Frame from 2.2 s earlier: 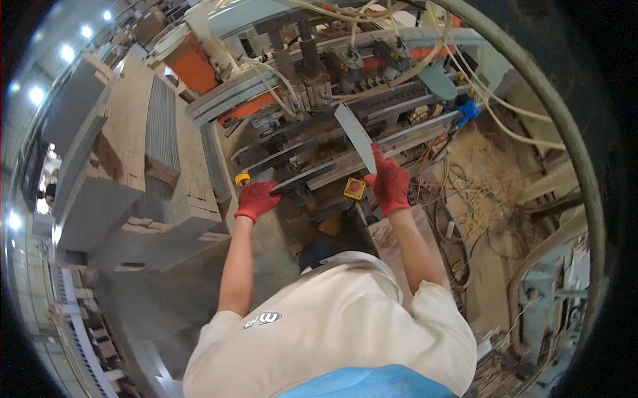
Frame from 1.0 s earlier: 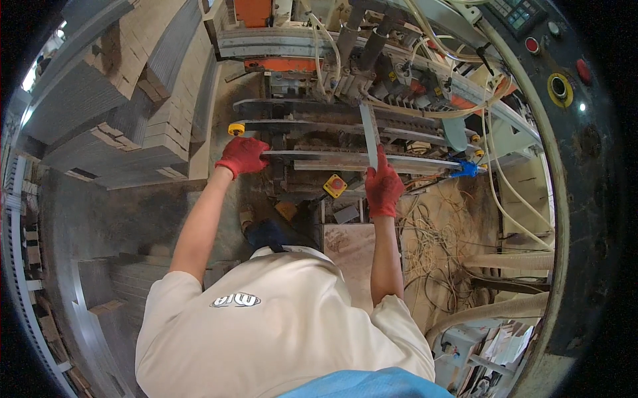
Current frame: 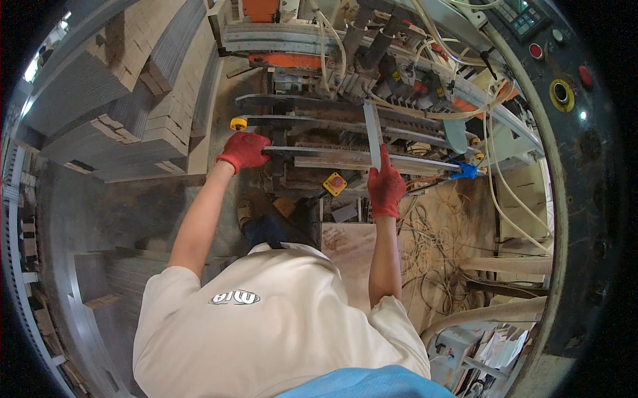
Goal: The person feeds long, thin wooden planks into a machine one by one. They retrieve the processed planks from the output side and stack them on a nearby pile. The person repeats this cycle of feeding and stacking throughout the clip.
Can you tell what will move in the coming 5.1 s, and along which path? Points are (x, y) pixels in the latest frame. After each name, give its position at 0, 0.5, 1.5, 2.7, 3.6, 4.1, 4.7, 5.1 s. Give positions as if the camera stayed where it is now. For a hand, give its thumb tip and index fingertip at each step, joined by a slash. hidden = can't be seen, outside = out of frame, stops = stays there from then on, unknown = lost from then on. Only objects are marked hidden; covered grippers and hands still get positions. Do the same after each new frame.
short grey wooden plank: (374, 135) (373, 134) (372, 137) hidden (371, 152) stops
long grey wooden plank: hidden hidden hidden (85, 32) (143, 45) (210, 108) (97, 93) (164, 126)
left hand: (267, 159)/(267, 144) (266, 159)/(266, 145) (267, 158)/(265, 149) (130, 11)/outside (122, 55)/(125, 31) (157, 109)/(150, 94) (109, 101)/(113, 79) (133, 135)/(98, 91)
right hand: (376, 170)/(385, 145) (375, 168)/(384, 144) (376, 170)/(385, 148) (348, 161)/(356, 159) (259, 77)/(253, 71) (314, 144)/(326, 131) (186, 153)/(197, 114) (213, 141)/(203, 111)

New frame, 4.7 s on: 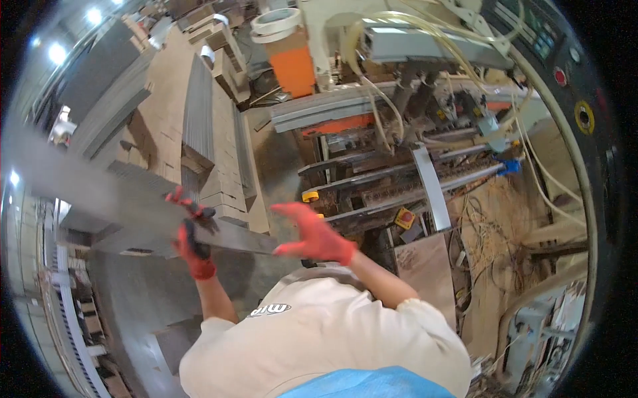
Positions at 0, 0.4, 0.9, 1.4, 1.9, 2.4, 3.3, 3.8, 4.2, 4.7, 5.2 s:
short grey wooden plank: (431, 186) (431, 186) (431, 186) (432, 190) (434, 194) (439, 182) (429, 168) (435, 183) (437, 185) (430, 170) (429, 170)
long grey wooden plank: (159, 213) (250, 230) (296, 212) (287, 172) (284, 178) (292, 156) (291, 158) (295, 151) (294, 152) (295, 157) (293, 157)
left hand: (179, 220)/(169, 192) (218, 244)/(164, 216) (257, 229)/(252, 211) (261, 195)/(251, 182) (260, 196)/(254, 180) (282, 170)/(274, 158) (285, 172)/(276, 158) (287, 165)/(280, 153) (287, 165)/(282, 152) (290, 169)/(283, 155) (292, 170)/(284, 154)
right hand: (280, 247)/(277, 209) (299, 226)/(283, 205) (365, 207)/(381, 179) (420, 218)/(443, 206) (427, 223)/(445, 212) (437, 217)/(442, 198) (437, 201)/(437, 183) (440, 197)/(442, 179) (441, 196)/(442, 177) (439, 198)/(440, 181) (439, 200)/(439, 182)

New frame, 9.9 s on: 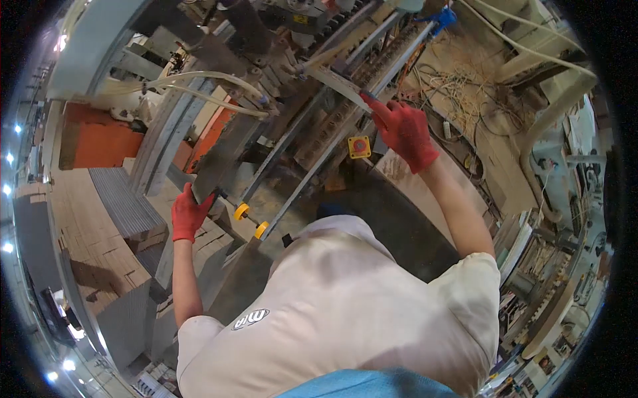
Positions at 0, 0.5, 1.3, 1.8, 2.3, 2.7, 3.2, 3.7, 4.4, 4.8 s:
long grey wooden plank: (207, 179) (205, 181) (207, 179) (208, 178) (205, 178) (204, 180) (211, 167) (213, 163) (208, 166) (202, 183)
left hand: (211, 194)/(195, 188) (207, 197)/(192, 188) (209, 197)/(194, 189) (210, 194)/(195, 187) (207, 195)/(194, 189) (207, 196)/(194, 190) (216, 180)/(199, 177) (221, 177)/(200, 174) (222, 177)/(198, 169) (225, 173)/(202, 166)

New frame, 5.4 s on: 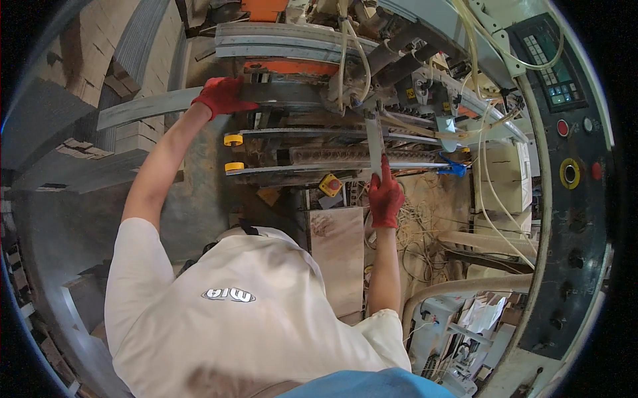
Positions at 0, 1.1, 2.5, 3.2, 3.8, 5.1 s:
short grey wooden plank: (376, 146) (374, 147) (370, 141) (369, 140) (359, 122) (340, 123)
left hand: (255, 108)/(239, 89) (255, 106)/(240, 85) (359, 148)/(360, 139) (360, 147)/(358, 141) (352, 121)/(351, 122) (319, 111)/(325, 99)
right hand: (376, 177)/(385, 156) (375, 177)/(384, 157) (370, 178)/(378, 155) (370, 179)/(377, 156) (363, 165)/(365, 145) (246, 293)/(244, 291)

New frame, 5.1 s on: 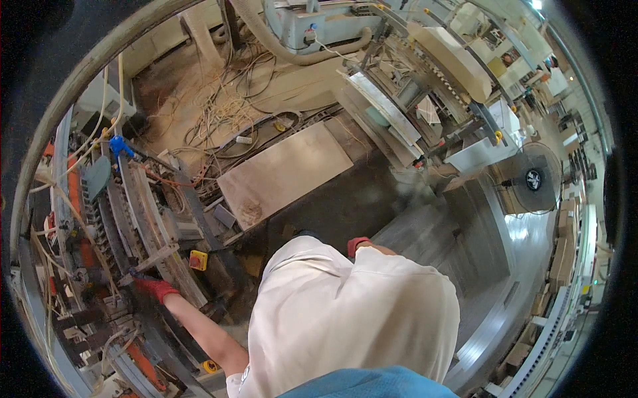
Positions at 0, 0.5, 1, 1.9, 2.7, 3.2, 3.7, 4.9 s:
short grey wooden plank: (150, 263) (141, 271) (150, 251) (151, 244) (150, 251) (151, 249) (153, 243) (144, 264)
left hand: (152, 288)/(142, 288) (146, 289)/(132, 286) (135, 256)/(141, 265) (134, 253)/(138, 262) (134, 259)/(138, 268) (137, 255)/(144, 263) (137, 252)/(142, 252) (136, 261)/(137, 266)
right hand: (344, 253)/(344, 253) (320, 243)/(321, 243) (309, 214)/(309, 214) (288, 223)/(288, 222) (300, 222)/(303, 221) (299, 221)/(303, 221) (303, 221)/(308, 221) (169, 257)/(152, 255)

